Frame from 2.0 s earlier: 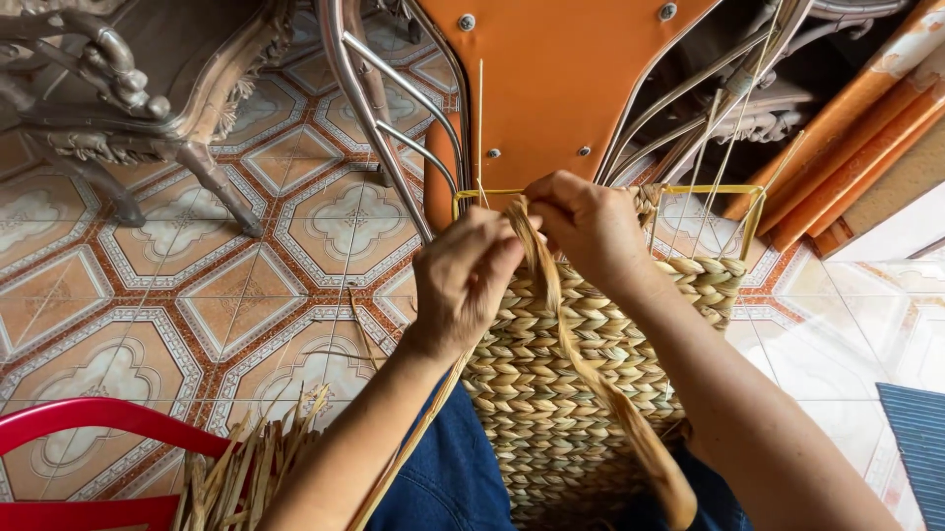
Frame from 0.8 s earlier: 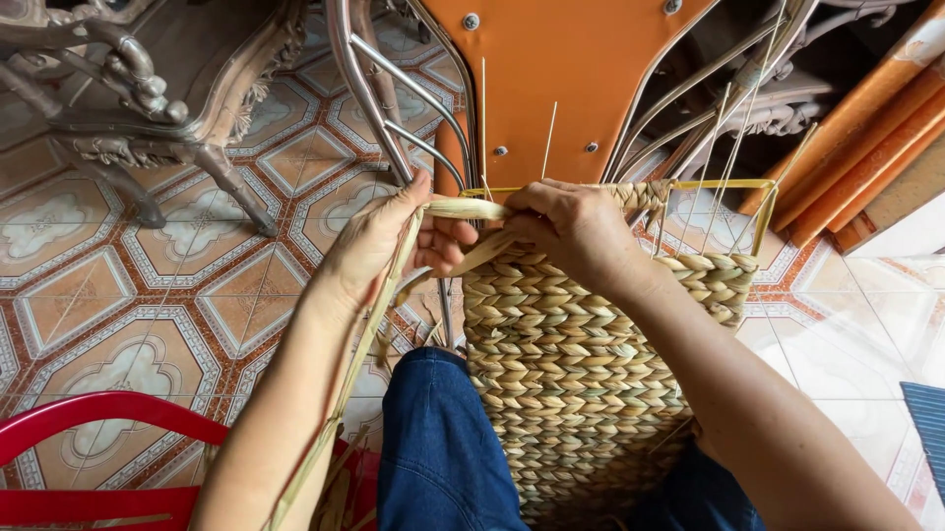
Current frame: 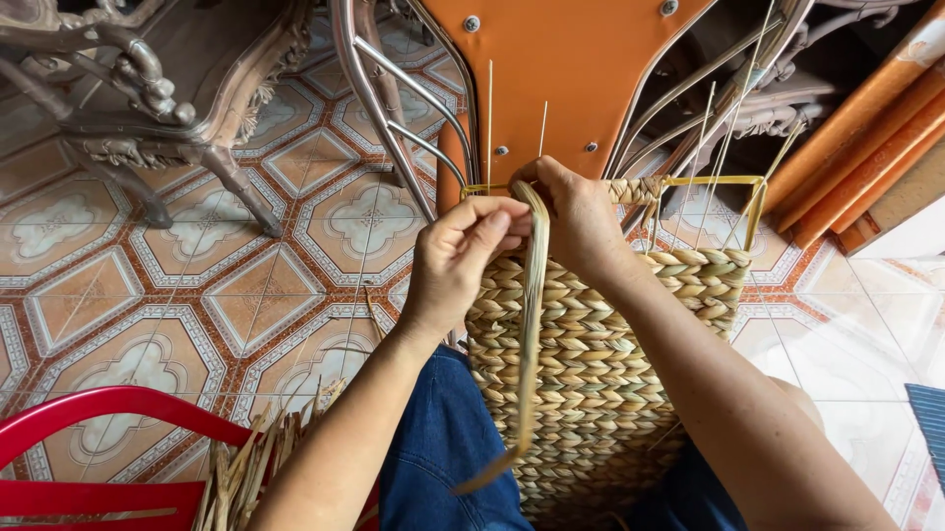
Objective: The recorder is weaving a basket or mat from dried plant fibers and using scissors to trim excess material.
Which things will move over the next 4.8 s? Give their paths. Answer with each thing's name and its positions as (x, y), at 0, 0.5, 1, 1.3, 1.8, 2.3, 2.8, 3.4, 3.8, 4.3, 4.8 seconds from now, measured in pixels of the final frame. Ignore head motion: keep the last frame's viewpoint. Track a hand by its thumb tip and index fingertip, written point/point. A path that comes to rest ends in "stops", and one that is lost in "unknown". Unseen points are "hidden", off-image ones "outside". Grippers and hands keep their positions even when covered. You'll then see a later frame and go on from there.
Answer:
long dried plant fiber strand: (532, 317) (349, 289) (442, 225) (427, 236) (456, 230) (466, 238) (410, 173) (395, 204) (449, 225) (423, 231) (390, 148)
left hand: (498, 219)/(516, 219) (474, 220)/(474, 205) (504, 217)/(495, 213) (489, 248)/(492, 241) (441, 236)/(436, 238) (474, 277)/(456, 260) (449, 224)/(442, 218) (399, 201)/(439, 205) (436, 235)/(435, 239) (441, 277)/(430, 276) (459, 243)/(442, 229)
right hand: (520, 200)/(523, 183) (526, 188)/(529, 184) (528, 186)/(529, 177) (504, 202)/(509, 199) (504, 206)/(516, 202) (524, 192)/(524, 186) (488, 212)/(496, 204) (490, 199)/(490, 194) (490, 200)/(501, 194) (465, 247)/(454, 220) (474, 211)/(478, 193)

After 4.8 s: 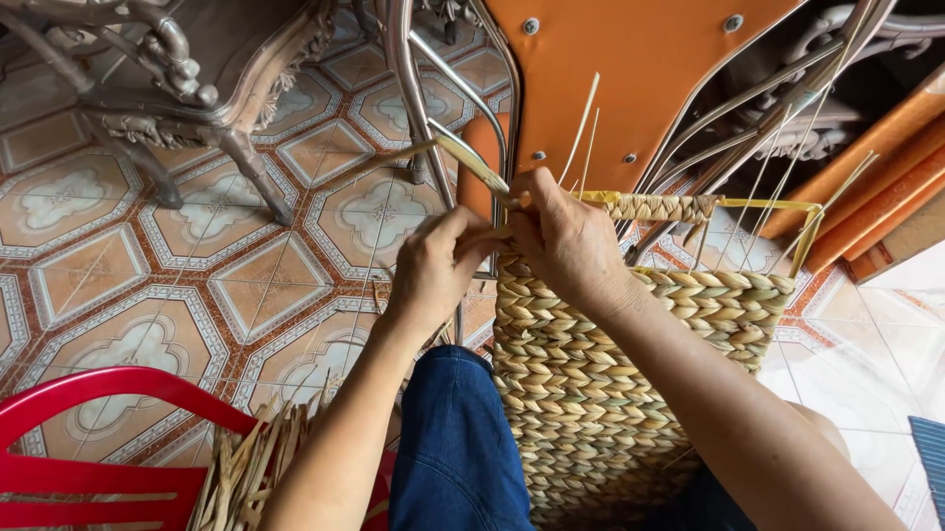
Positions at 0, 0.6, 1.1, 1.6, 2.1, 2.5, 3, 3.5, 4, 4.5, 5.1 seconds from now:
long dried plant fiber strand: (436, 143) (474, 169) (464, 298) (550, 203) (275, 234) (402, 223) (396, 203) (402, 239) (407, 229) (395, 231) (419, 255)
left hand: (495, 244)/(479, 229) (499, 216)/(524, 206) (484, 214)/(497, 222) (469, 215)/(479, 216) (295, 225)/(310, 181) (520, 332)/(491, 297) (471, 246)/(484, 245) (502, 238)/(512, 231) (487, 233)/(503, 226) (482, 227)/(505, 230) (470, 228)/(468, 204)
right hand: (515, 213)/(520, 195) (533, 249)/(524, 210) (636, 199)/(606, 200) (650, 188)/(631, 181) (463, 242)/(455, 222) (457, 221)/(468, 219) (459, 203)/(466, 192) (498, 195)/(490, 195) (535, 227)/(534, 215) (487, 200)/(496, 188) (552, 285)/(551, 269)

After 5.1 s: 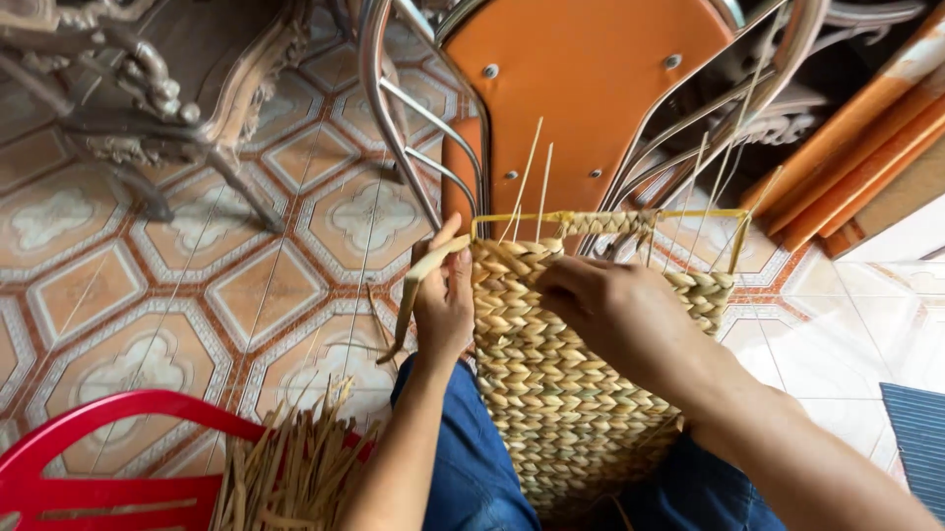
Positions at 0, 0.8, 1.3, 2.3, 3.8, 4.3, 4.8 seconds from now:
woven fiber basket panel with yellow wire frame: (594, 369) (603, 363) (603, 363) (604, 364) (606, 357) stops
long dried plant fiber strand: (413, 277) (395, 319) (657, 223) (675, 198) (589, 279) (600, 286) (710, 261)
left hand: (459, 249)/(457, 225) (494, 260)/(508, 242) (504, 250)/(502, 241) (509, 239)/(507, 235) (530, 227)/(537, 223) (511, 224)/(504, 216) (546, 243)/(545, 230)
right hand: (537, 307)/(536, 290) (550, 242)/(557, 247) (607, 233)/(590, 220) (579, 239)/(578, 191) (570, 244)/(579, 221) (605, 245)/(622, 248) (595, 244)/(601, 238)

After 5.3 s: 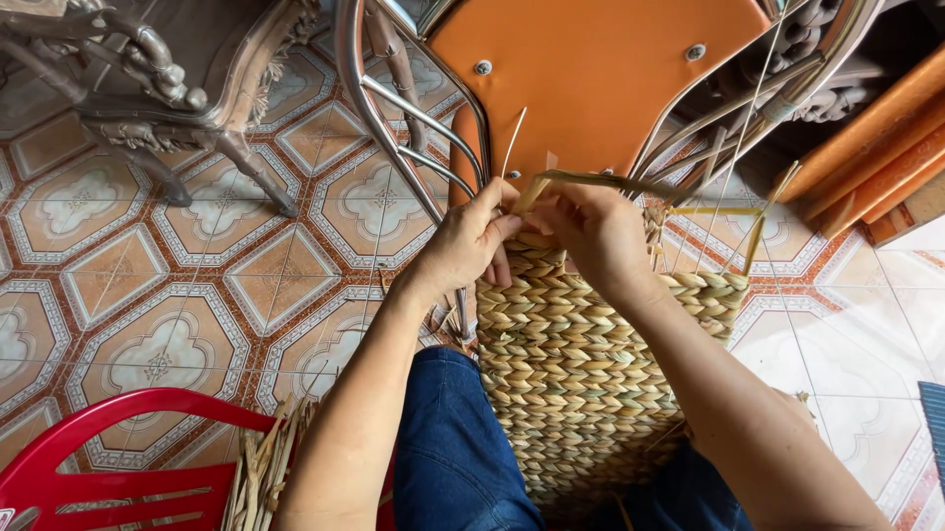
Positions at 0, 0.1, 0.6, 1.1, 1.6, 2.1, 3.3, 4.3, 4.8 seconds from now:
woven fiber basket panel with yellow wire frame: (595, 361) (593, 360) (593, 358) (590, 361) (594, 358) (587, 354) (616, 362) (623, 356) (635, 346)
long dried plant fiber strand: (598, 178) (582, 216) (690, 200) (582, 237) (635, 290) (620, 287) (663, 365) (683, 293) (683, 293)
left hand: (519, 215)/(519, 213) (517, 213)/(517, 207) (551, 223)/(560, 210) (523, 227)/(518, 207) (557, 242)/(548, 230) (542, 244)/(522, 235) (565, 233)/(556, 237) (538, 275)/(529, 263) (582, 291)/(587, 253)
right hand: (547, 208)/(553, 194) (569, 195)/(566, 198) (594, 230)/(601, 196) (589, 256)/(610, 240) (594, 205)/(604, 198) (531, 222)/(533, 212) (823, 151)/(815, 151) (592, 211)/(584, 206) (623, 211)/(609, 207)

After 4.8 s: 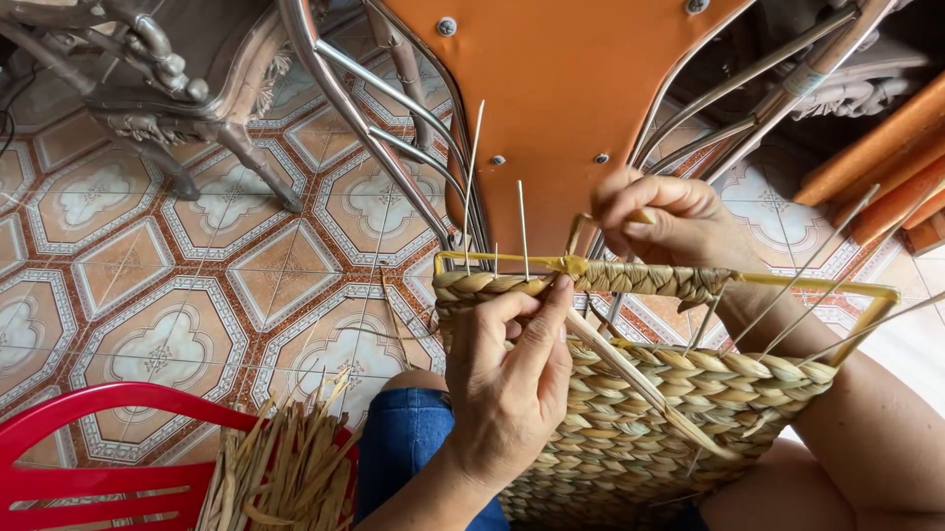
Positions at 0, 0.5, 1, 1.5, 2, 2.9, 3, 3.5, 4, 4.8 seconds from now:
left hand: (563, 328)/(566, 282) (564, 336)/(568, 284) (566, 337)/(562, 284) (568, 337)/(587, 283) (563, 329)/(577, 285) (568, 331)/(583, 288) (568, 331)/(585, 289) (573, 335)/(580, 282) (587, 342)/(577, 277) (563, 327)/(574, 286)
right hand: (628, 225)/(610, 218) (594, 258)/(575, 260) (596, 251)/(567, 251) (606, 260)/(584, 273) (598, 255)/(573, 263) (588, 259)/(577, 274) (594, 261)/(582, 275) (598, 260)/(582, 268) (600, 253)/(574, 262) (578, 251)/(564, 255)

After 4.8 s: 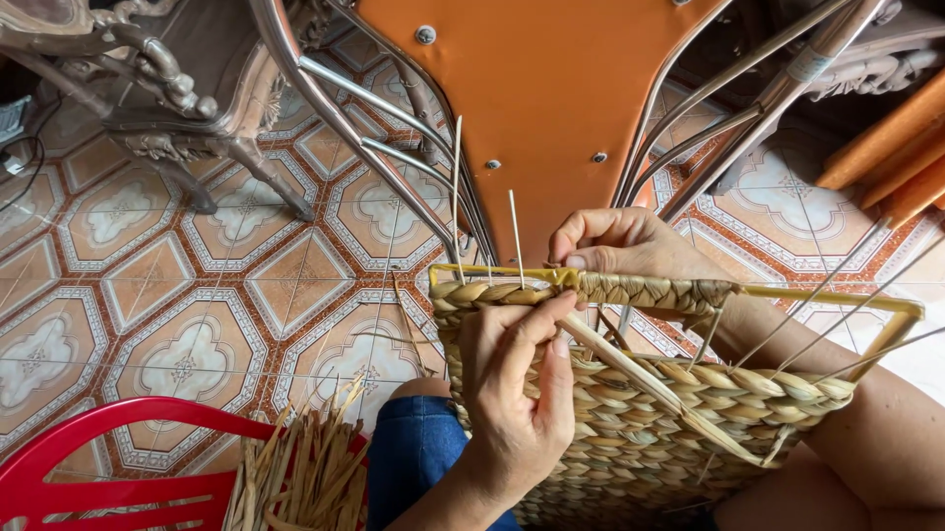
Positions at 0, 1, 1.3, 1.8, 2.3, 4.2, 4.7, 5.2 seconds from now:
woven fiber basket panel with yellow wire frame: (629, 412) (625, 420) (630, 417) (633, 417) (628, 410) (553, 445) (556, 428) (562, 415)
long dried plant fiber strand: (664, 397) (664, 397) (664, 397) (664, 397) (664, 397) (604, 489) (605, 449) (618, 421)
left hand: (558, 340)/(566, 298) (561, 312)/(553, 295) (560, 304)/(549, 292) (570, 306)/(561, 300) (483, 351)/(471, 343) (481, 310)/(465, 301) (461, 314)/(469, 299) (529, 271)/(565, 267)
right hand: (576, 259)/(562, 263) (584, 285)/(573, 301) (578, 276)/(566, 282) (601, 283)/(579, 280) (595, 269)/(560, 264) unknown

